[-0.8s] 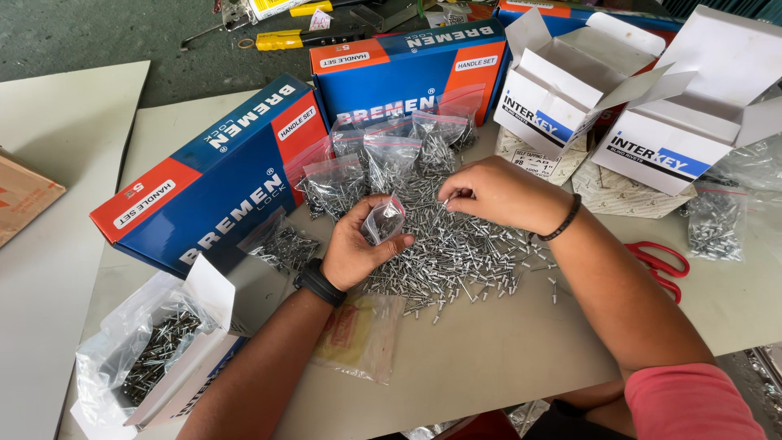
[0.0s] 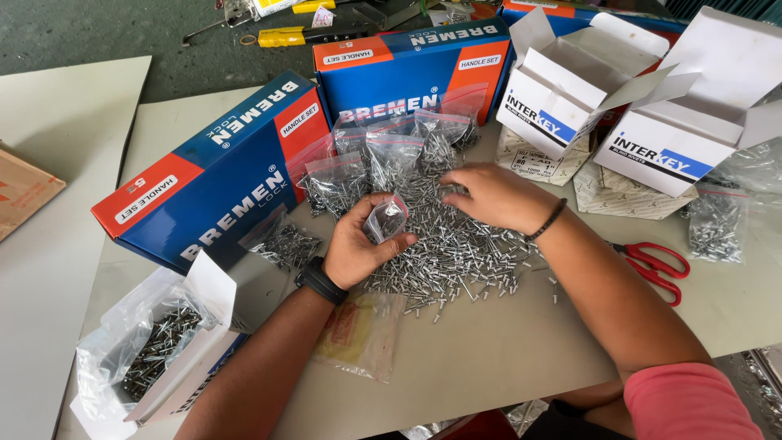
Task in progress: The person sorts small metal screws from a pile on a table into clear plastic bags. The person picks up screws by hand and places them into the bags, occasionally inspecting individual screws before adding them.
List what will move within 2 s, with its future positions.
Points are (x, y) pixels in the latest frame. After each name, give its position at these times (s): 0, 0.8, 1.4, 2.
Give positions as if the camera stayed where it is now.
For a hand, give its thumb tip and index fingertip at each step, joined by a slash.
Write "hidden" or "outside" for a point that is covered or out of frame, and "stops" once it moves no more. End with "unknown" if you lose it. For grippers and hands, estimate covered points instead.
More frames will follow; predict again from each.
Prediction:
right hand: (443, 192)/(445, 186) (447, 180)/(443, 177) (425, 188)/(411, 172) (421, 230)/(426, 225)

